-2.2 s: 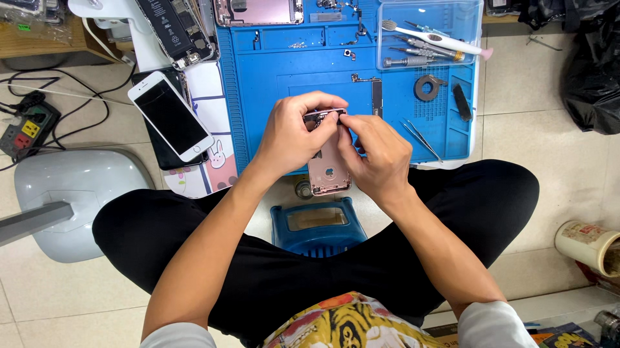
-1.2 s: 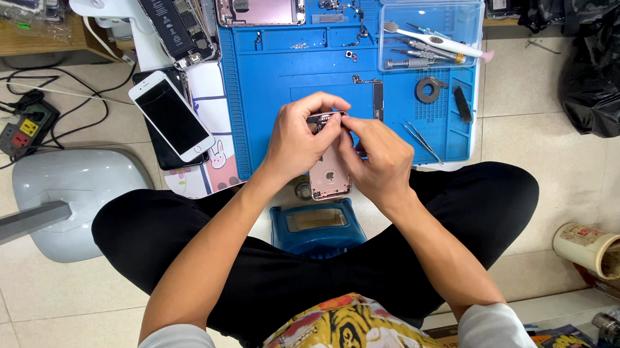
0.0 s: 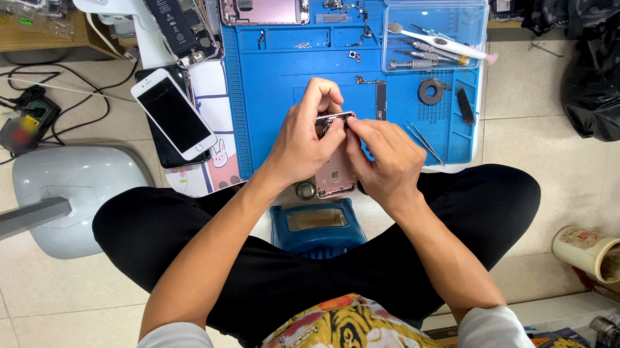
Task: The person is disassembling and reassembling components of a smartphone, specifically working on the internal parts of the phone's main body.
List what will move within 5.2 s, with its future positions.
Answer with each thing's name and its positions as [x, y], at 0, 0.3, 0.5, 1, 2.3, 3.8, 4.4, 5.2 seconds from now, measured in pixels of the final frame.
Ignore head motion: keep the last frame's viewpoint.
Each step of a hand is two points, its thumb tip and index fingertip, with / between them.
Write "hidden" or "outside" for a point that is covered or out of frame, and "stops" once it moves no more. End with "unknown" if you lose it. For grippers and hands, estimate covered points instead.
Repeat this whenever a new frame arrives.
left hand: [339, 122]/[338, 104] [335, 124]/[334, 101] [332, 123]/[335, 101] [331, 120]/[334, 98] [344, 120]/[349, 111] [341, 115]/[351, 106] [344, 117]/[354, 106] [335, 119]/[332, 109]

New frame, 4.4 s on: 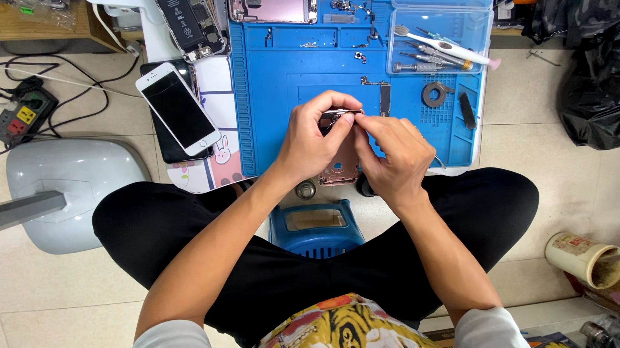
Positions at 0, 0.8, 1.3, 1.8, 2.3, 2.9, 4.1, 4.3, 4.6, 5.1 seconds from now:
left hand: [351, 117]/[362, 106] [342, 118]/[340, 108] [345, 135]/[345, 112] [344, 138]/[344, 108] [344, 135]/[342, 104] [343, 139]/[344, 105] [344, 134]/[341, 102] [344, 133]/[341, 102] [343, 133]/[342, 102] [343, 140]/[344, 101]

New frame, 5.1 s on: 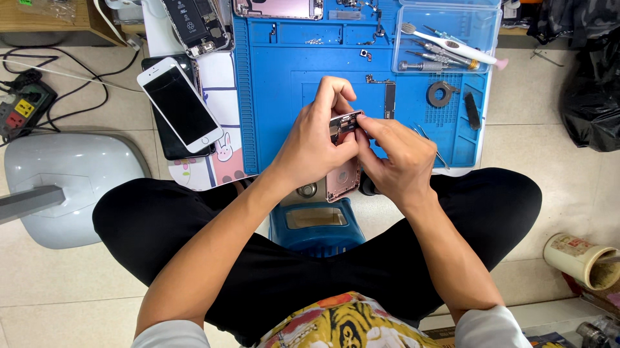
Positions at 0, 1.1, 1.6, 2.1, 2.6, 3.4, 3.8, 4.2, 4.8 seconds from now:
left hand: [348, 140]/[351, 100] [347, 142]/[353, 108] [346, 144]/[355, 109] [353, 144]/[354, 108] [350, 143]/[350, 107] [351, 128]/[351, 112] [353, 130]/[353, 116] [351, 129]/[351, 117] [353, 129]/[352, 107]
right hand: [360, 126]/[355, 121] [360, 130]/[354, 129] [359, 135]/[354, 131] [364, 130]/[358, 130] [359, 131]/[359, 125] [358, 132]/[355, 130] [358, 132]/[355, 132] [356, 132]/[354, 135] [358, 132]/[355, 128]

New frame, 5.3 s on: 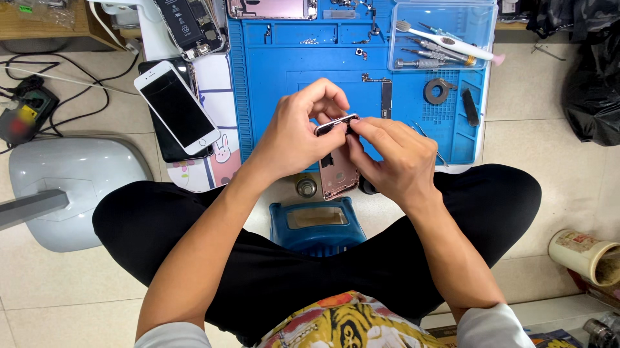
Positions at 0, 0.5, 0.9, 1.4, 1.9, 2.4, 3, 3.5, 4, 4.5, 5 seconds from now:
rose gold phone back housing: [338, 158] [338, 157] [338, 158] [338, 158] [332, 164] [333, 168] [335, 171] [342, 167] [339, 160] [340, 166] [338, 170]
left hand: [346, 126]/[344, 110] [349, 128]/[344, 109] [347, 127]/[342, 109] [349, 121]/[352, 108] [347, 104]/[351, 115] [349, 105]/[351, 121] [349, 114]/[348, 94] [346, 104]/[347, 87] [344, 104]/[345, 87] [358, 120]/[363, 104] [358, 123]/[368, 108]

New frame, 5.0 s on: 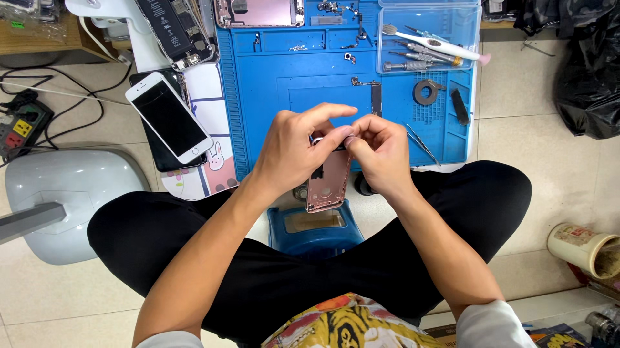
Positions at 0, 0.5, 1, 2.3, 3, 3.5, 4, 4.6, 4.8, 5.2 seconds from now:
rose gold phone back housing: [328, 173] [338, 164] [339, 161] [336, 152] stops
left hand: [346, 127]/[355, 111] [356, 156]/[365, 107] [346, 145]/[359, 111] [340, 123]/[348, 98] [342, 119]/[349, 99] [340, 120]/[348, 100] [342, 121]/[350, 102] [343, 124]/[343, 96] [342, 123]/[344, 98] [335, 120]/[337, 102]
right hand: [347, 137]/[345, 137] [358, 127]/[355, 129] [358, 127]/[354, 126] [354, 124]/[358, 99] [357, 123]/[361, 99] [355, 124]/[357, 100] [356, 124]/[359, 103] [359, 123]/[363, 103] [359, 123]/[363, 104] [354, 122]/[357, 105]

